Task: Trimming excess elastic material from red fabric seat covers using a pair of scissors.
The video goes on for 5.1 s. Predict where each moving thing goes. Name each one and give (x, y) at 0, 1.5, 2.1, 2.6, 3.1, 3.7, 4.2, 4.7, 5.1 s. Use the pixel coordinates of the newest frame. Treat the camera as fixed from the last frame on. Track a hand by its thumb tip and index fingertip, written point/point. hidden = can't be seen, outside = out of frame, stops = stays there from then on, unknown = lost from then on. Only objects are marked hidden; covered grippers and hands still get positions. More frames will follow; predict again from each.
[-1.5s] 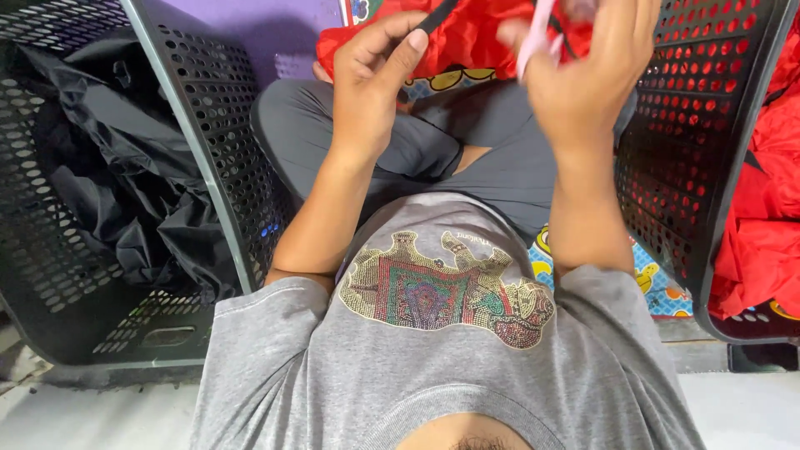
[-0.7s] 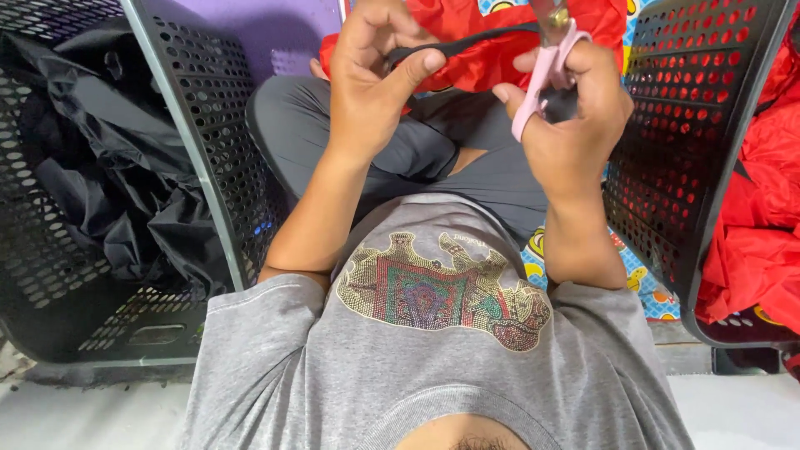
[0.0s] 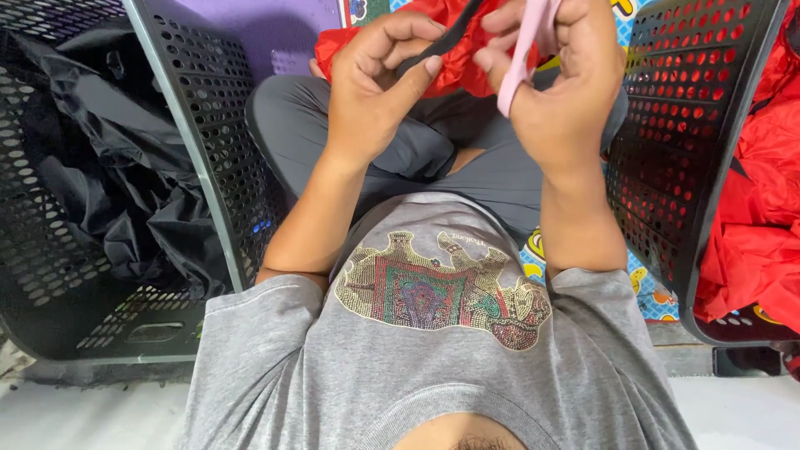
pink-handled scissors: (535, 19) (515, 15) (585, 35) (515, 115) (501, 113) (499, 111) (499, 113) (510, 116) (562, 56)
red seat cover with black elastic: (450, 50) (444, 68) (464, 41) (442, 23) (425, 14) (424, 12) (425, 10) (428, 13) (431, 19)
left hand: (438, 67)/(436, 31) (442, 71)/(462, 34) (433, 57)/(440, 29) (424, 46)/(423, 11) (418, 47)/(414, 9) (414, 50)/(407, 11) (417, 54)/(402, 10) (415, 51)/(397, 8) (427, 61)/(403, 7)
right hand: (481, 56)/(520, 15) (459, 49)/(504, 8) (511, 109)/(558, 58) (518, 186)/(538, 169) (506, 183)/(528, 165) (512, 181)/(525, 156) (513, 178)/(525, 157) (486, 181)/(523, 158) (485, 124)/(520, 92)

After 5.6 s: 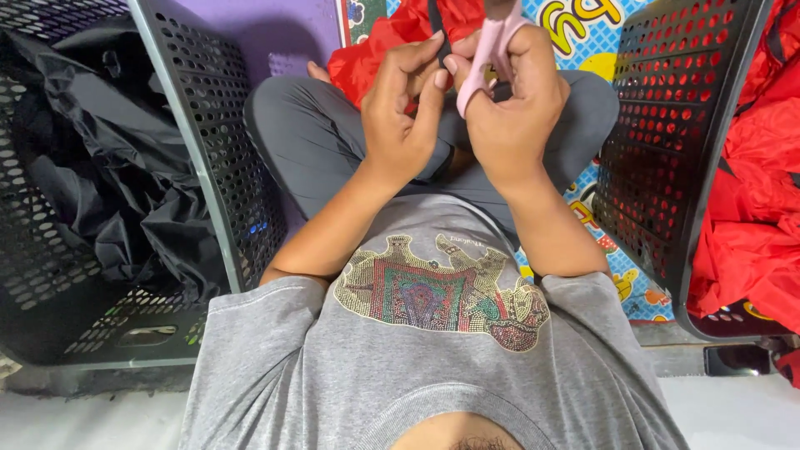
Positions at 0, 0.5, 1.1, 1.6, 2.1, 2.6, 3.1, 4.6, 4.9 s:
pink-handled scissors: (498, 20) (576, 26) (464, 35) (530, 26) (546, 64) (505, 113) stops
red seat cover with black elastic: (425, 27) (454, 33) (421, 33) (447, 27) (450, 25) (443, 14) stops
left hand: (441, 79)/(436, 45) (446, 74)/(436, 37) (448, 82)/(434, 41) (457, 77)/(443, 36) (438, 58)/(423, 19) (434, 56)/(412, 12) (439, 66)/(415, 19) (441, 70)/(412, 21) (440, 74)/(412, 21)
right hand: (454, 62)/(486, 54) (505, 45)/(541, 32) (467, 67)/(486, 68) (471, 64)/(501, 45) (482, 125)/(522, 98) (492, 159)/(512, 150) (502, 158)/(516, 163) (487, 161)/(514, 150) (485, 161)/(512, 149)

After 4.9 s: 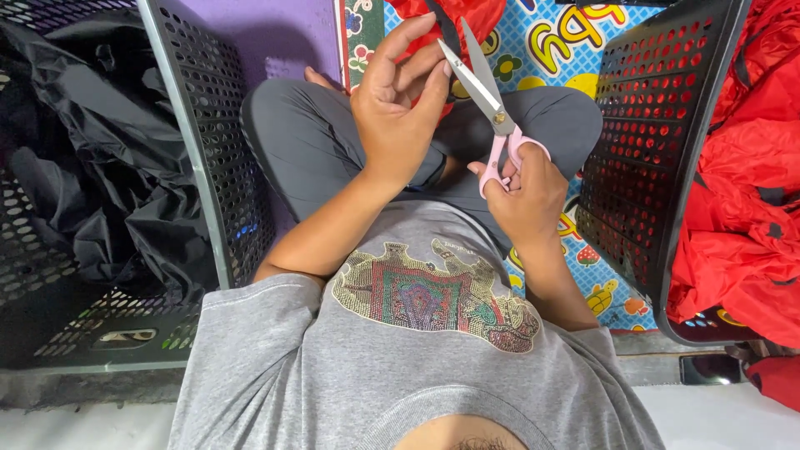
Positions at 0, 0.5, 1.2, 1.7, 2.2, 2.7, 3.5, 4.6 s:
pink-handled scissors: (500, 120) (501, 112) (522, 110) (567, 62) (517, 39) (527, 39) stops
red seat cover with black elastic: (452, 22) (456, 20) (454, 32) (460, 41) (465, 47) (467, 48) (467, 46) (458, 38)
left hand: (448, 77)/(425, 24) (450, 80)/(422, 23) (442, 67)/(398, 7) (458, 80)/(426, 20) (451, 74)/(438, 34) (455, 77)/(442, 37) stops
right hand: (481, 165)/(509, 154) (489, 155)/(509, 162) (477, 165)/(511, 148) (485, 101)/(536, 59) (469, 79)/(491, 51) (475, 78)/(500, 50) (473, 79)/(498, 50) (501, 65)/(525, 71)

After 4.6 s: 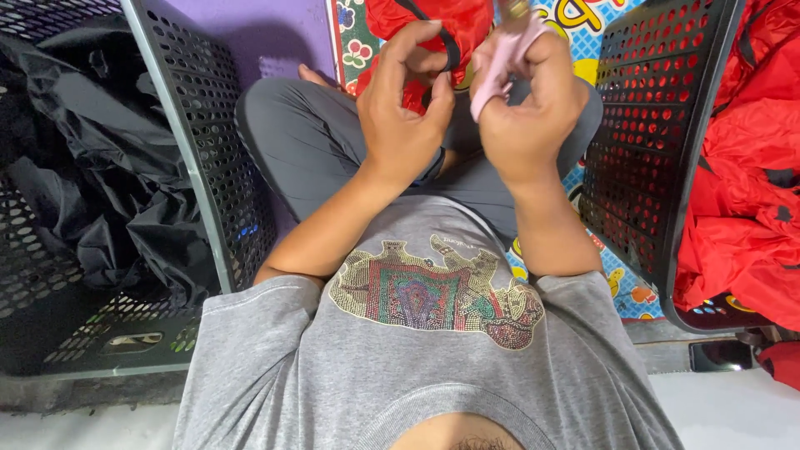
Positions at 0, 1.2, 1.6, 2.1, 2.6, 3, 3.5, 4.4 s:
pink-handled scissors: (515, 20) (519, 18) (544, 20) (525, 18) (529, 20) (554, 19) (584, 23) (541, 58)
red seat cover with black elastic: (444, 27) (454, 34) (453, 38) (451, 41) (450, 48) (420, 30) (409, 24) (403, 21)
left hand: (445, 80)/(430, 26) (441, 87)/(426, 28) (431, 95)/(421, 25) (422, 108)/(428, 21) (432, 86)/(439, 23) (432, 61)/(437, 42) (403, 56)/(443, 52) (388, 37)/(391, 30)
right hand: (489, 54)/(512, 59) (466, 59)/(497, 33) (495, 35)/(526, 19) (474, 46)/(504, 24) (483, 38)/(508, 24) (496, 35)/(529, 16) (519, 40)/(549, 20) (479, 106)/(512, 71)

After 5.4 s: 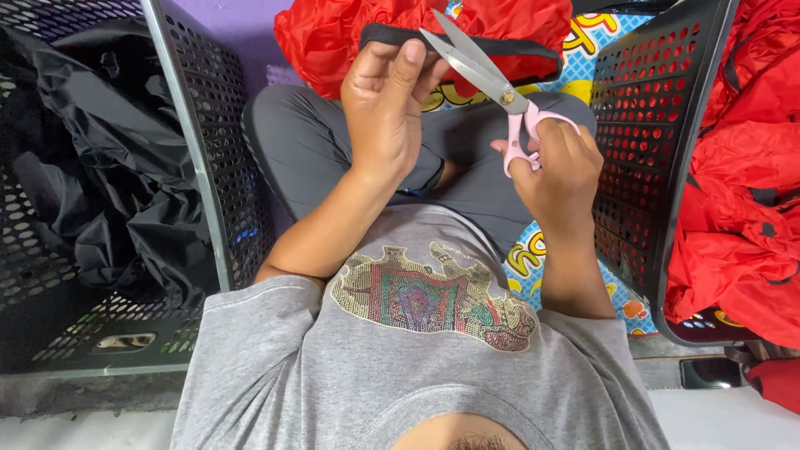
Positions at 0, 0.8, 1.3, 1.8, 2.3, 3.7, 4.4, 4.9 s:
pink-handled scissors: (509, 99) (511, 100) (513, 100) (523, 107) (505, 106) (561, 89) (511, 95) (499, 107)
red seat cover with black elastic: (419, 35) (411, 33) (410, 35) (405, 32) (389, 28) (403, 35) (427, 51) (400, 44)
right hand: (503, 142)/(530, 139) (502, 143)/(531, 141) (507, 140)/(527, 148) (490, 159)/(526, 137) (499, 146)/(526, 143) (507, 140)/(545, 117) (478, 153)/(509, 131) (483, 148)/(517, 147)

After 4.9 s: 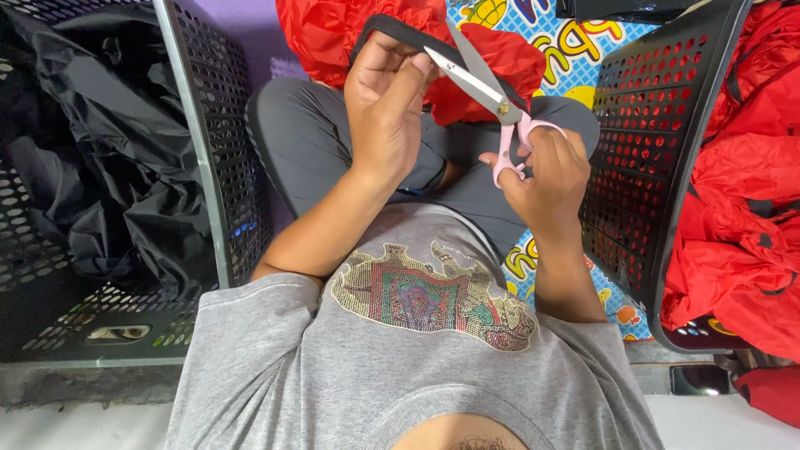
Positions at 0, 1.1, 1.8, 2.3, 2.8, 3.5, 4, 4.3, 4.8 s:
pink-handled scissors: (505, 110) (550, 105) (557, 63) (558, 64) (592, 33) (541, 65) (532, 49) stops
red seat cover with black elastic: (412, 44) (411, 47) (426, 57) (416, 60) (380, 39) (403, 31) (397, 31) (414, 48) (426, 44)
left hand: (422, 66)/(422, 43) (431, 71)/(428, 46) (401, 37)/(383, 12) (356, 26)/(344, 4) (370, 33)/(344, 2) (374, 32)/(359, 8) (397, 44)/(383, 24) (379, 46)/(376, 33) (398, 53)/(401, 33)
right hand: (487, 150)/(521, 151) (524, 143)/(545, 137) (496, 95)/(525, 82) (497, 96)/(526, 82) (557, 95)/(593, 56) (552, 91)/(561, 83) (473, 75)/(483, 60) (481, 79)/(477, 68) (495, 98)/(464, 107)

